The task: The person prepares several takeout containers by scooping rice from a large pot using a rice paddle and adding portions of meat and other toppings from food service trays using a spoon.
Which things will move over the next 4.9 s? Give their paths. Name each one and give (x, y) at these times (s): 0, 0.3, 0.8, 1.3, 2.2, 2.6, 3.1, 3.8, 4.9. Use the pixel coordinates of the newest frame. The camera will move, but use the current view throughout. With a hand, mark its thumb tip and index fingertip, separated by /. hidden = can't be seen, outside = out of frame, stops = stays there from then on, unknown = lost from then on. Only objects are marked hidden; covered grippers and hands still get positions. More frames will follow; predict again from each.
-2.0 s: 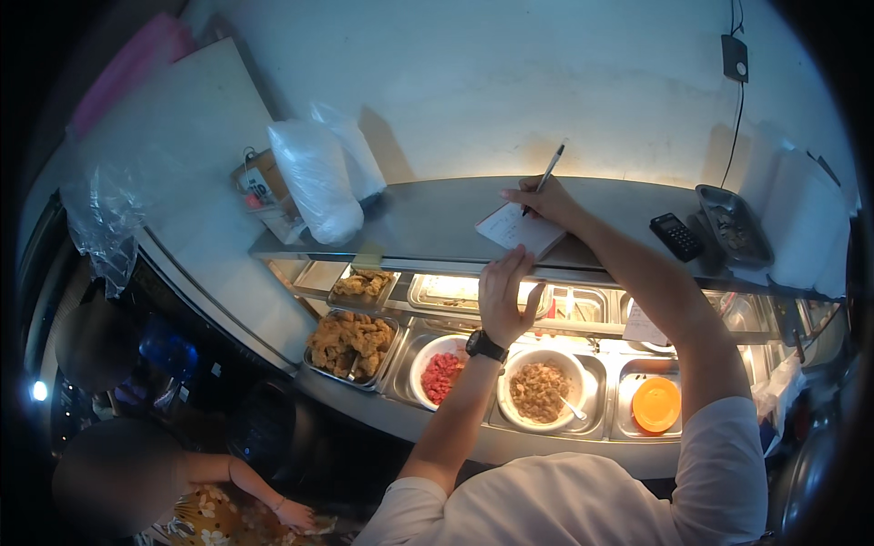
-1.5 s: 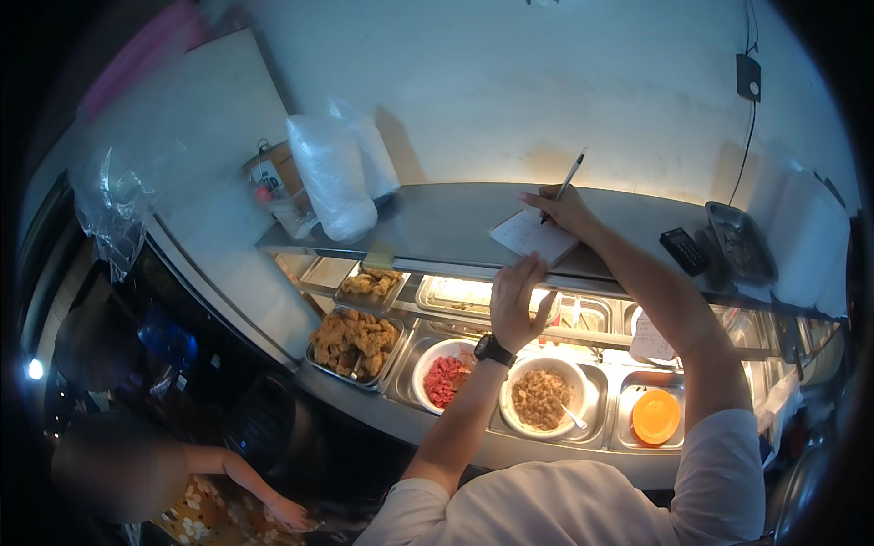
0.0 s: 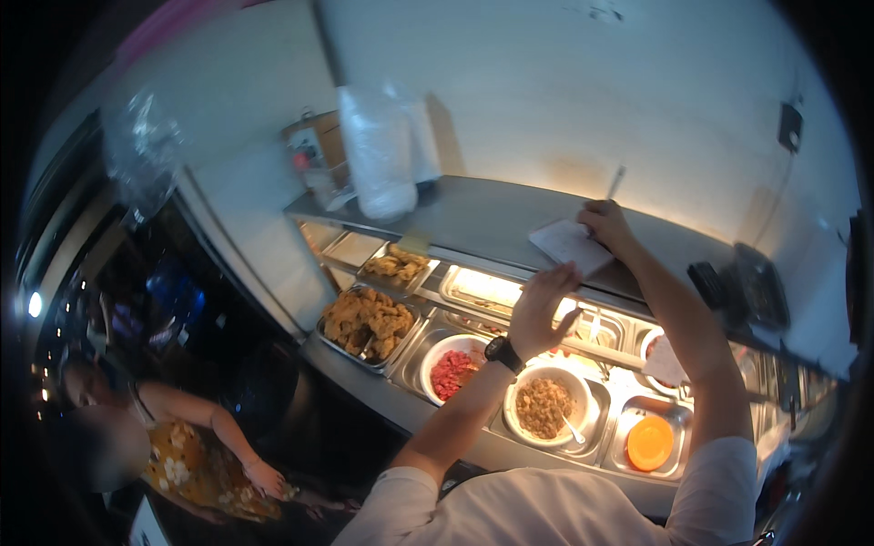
ballpoint pen: (612, 190) (624, 193) (660, 267) stops
white order slip: (569, 247) (569, 247) (568, 246) (554, 248) (564, 254) (573, 242) (584, 189) (551, 206) (521, 409)
pink number tag: hidden hidden (296, 158) (309, 167) (282, 134) (236, 405) (246, 487) (249, 506) hidden
left hand: (577, 309)/(579, 276) (345, 184)/(331, 172) (295, 159)/(282, 154) (297, 162)/(298, 163) (270, 130)/(267, 123) (230, 407)/(224, 408) (249, 494)/(244, 498) (250, 515)/(246, 523) (491, 389)/(529, 401)
right hand: (577, 213)/(586, 225) (614, 201)/(639, 229) (611, 272)/(602, 244) (591, 282)/(584, 270) (582, 256)/(581, 240) (582, 221)/(594, 222) (568, 162)/(571, 161) (519, 168)/(520, 168) (512, 447)/(505, 436)

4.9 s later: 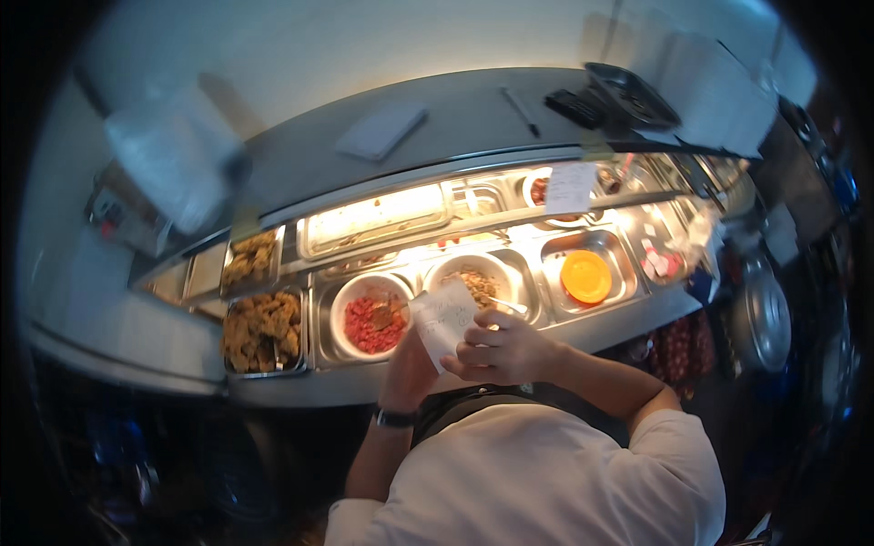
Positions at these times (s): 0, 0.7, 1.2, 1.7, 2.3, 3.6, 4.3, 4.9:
white order slip: (445, 324) (509, 205) (498, 198) (505, 209) (510, 212) (515, 194) stops
left hand: (403, 324)/(448, 311) (506, 198)/(507, 194) (501, 187)/(493, 182) (505, 202)/(500, 198) (511, 202)/(504, 198) (508, 309)/(489, 288) (581, 231)/(545, 186) (626, 226)/(644, 179)
right hand: (465, 366)/(451, 362) (694, 488)/(697, 514) (733, 432)/(757, 442) (711, 348)/(730, 292) (724, 324)/(730, 267) (601, 446)/(600, 446) (610, 466)/(610, 464) (685, 344)/(693, 346)

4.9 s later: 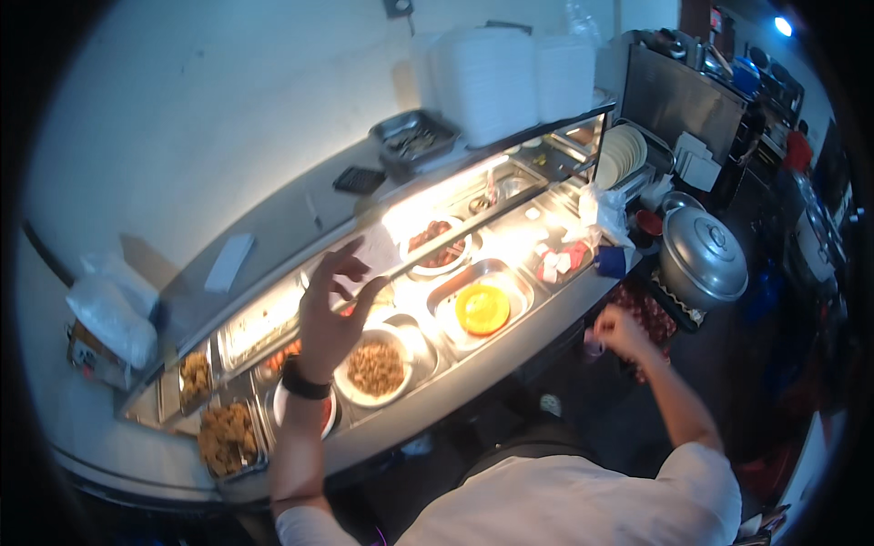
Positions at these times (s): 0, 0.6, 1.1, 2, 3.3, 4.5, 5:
flat grey metal piece: (508, 26) (527, 21) (518, 25) (515, 32) stops
white foam clamshell container: hidden (487, 35) (473, 38) (519, 296) (625, 297) (563, 314) (620, 241)
white foam clamshell container: hidden hidden hidden hidden hidden (564, 389) (600, 294)
white foam clamshell container: hidden hidden hidden hidden hidden (520, 420) (556, 345)
left hand: (379, 276)/(365, 233) (495, 60)/(462, 19) (480, 59)/(457, 20) (491, 359)/(474, 326) (616, 300)/(631, 303) (497, 351)/(538, 357) (524, 305)/(532, 309)
right hand: (597, 336)/(607, 334) (525, 31)/(510, 19) (514, 30)/(507, 28) (544, 237)/(529, 215) (647, 278)/(645, 257) (581, 340)/(576, 319) (617, 266)/(607, 266)

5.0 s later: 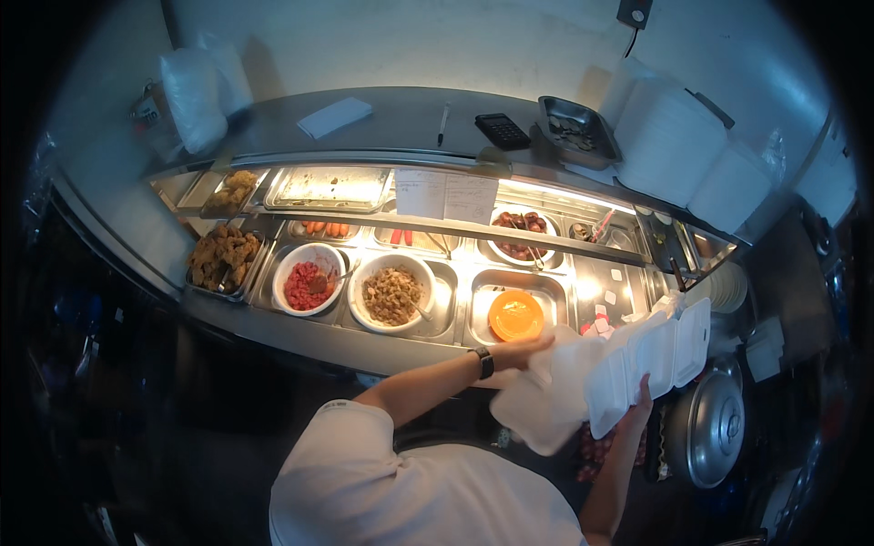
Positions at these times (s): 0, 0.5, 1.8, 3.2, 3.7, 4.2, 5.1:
white foam clamshell container: (662, 352) (616, 332) (587, 350) stops
white foam clamshell container: (613, 382) (551, 361) (513, 364) (508, 352) (587, 349) (586, 362) (586, 362)
white foam clamshell container: (546, 396) (478, 380) (438, 352) (474, 355) stops
large metal pot lid: (714, 429) (714, 429) (714, 429) (708, 376) (700, 359) stops
white rice paddle: hidden hidden hidden hidden (712, 421) (690, 426) (700, 431)
left hand: (547, 341)/(550, 349) (525, 336)/(512, 330) (491, 395)/(484, 354) (534, 367)/(526, 340) (616, 367)/(617, 352) (676, 408)/(679, 399) (673, 428)/(672, 414)
right hand: (645, 372)/(636, 363) (593, 351)/(589, 350) (550, 383)/(564, 356) (721, 350)/(723, 352) (726, 389)/(727, 389) (686, 444)/(687, 439) (692, 451)/(697, 441)

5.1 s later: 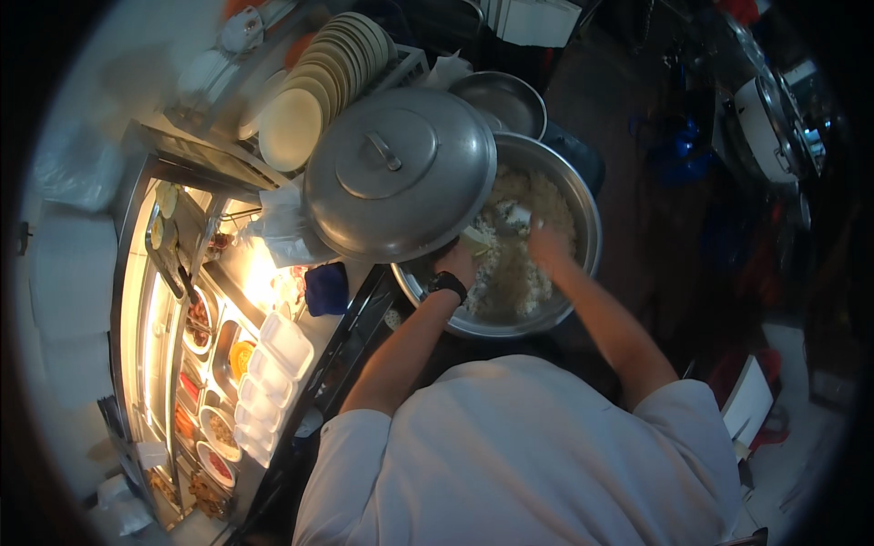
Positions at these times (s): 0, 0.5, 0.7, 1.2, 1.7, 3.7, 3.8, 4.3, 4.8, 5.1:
white rice paddle: (518, 218) (503, 203) (492, 247) (488, 211) (488, 221) hidden hidden (520, 241) (484, 271) (508, 254)
pale yellow measuring cup: (475, 242) (466, 240) (465, 242) (462, 248) (459, 255) hidden hidden (483, 257) (481, 249) (479, 257)
left hand: (474, 256)/(457, 241) (481, 255)/(469, 247) (467, 259)/(453, 246) (457, 250)/(450, 261) (460, 257)/(450, 265) (510, 298)/(504, 303) (508, 286)/(507, 293) (462, 257)/(466, 266) (455, 255)/(461, 260) (478, 260)/(489, 265)
right hand: (536, 247)/(535, 223) (518, 227)/(513, 208) (514, 258)/(509, 242) (495, 223)/(489, 211) (502, 224)/(490, 213) (540, 290)/(533, 277) (539, 280)/(537, 271) (542, 265)/(532, 232) (494, 292)/(490, 270) (525, 254)/(529, 274)

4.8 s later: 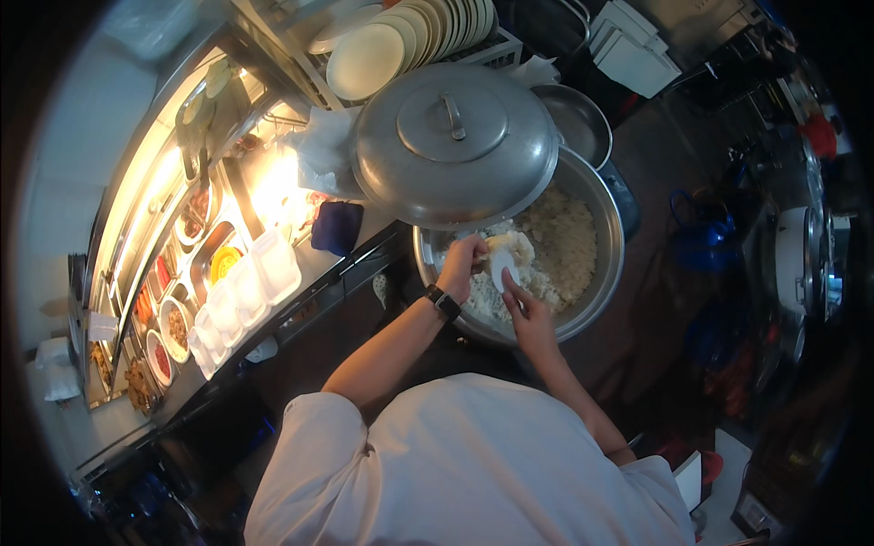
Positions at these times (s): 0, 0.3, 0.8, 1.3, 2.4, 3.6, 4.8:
white rice paddle: (504, 270) (530, 264) (581, 208) (279, 244) (267, 305) (555, 217) (564, 241)
pale yellow measuring cup: (508, 248) (500, 255) (285, 295) (264, 292) (233, 311) (451, 302) (517, 258)
left hand: (481, 243)/(484, 250) (499, 258)/(506, 266) (253, 282)/(264, 286) (282, 319)/(280, 310) (270, 339)/(239, 323) (433, 322)/(436, 321) (496, 254)/(492, 266)
right hand: (504, 294)/(508, 272) (543, 271)/(538, 291) (559, 247)/(576, 232) (290, 267)/(292, 254) (273, 320)/(270, 305) (561, 251)/(565, 225) (567, 278)/(579, 245)

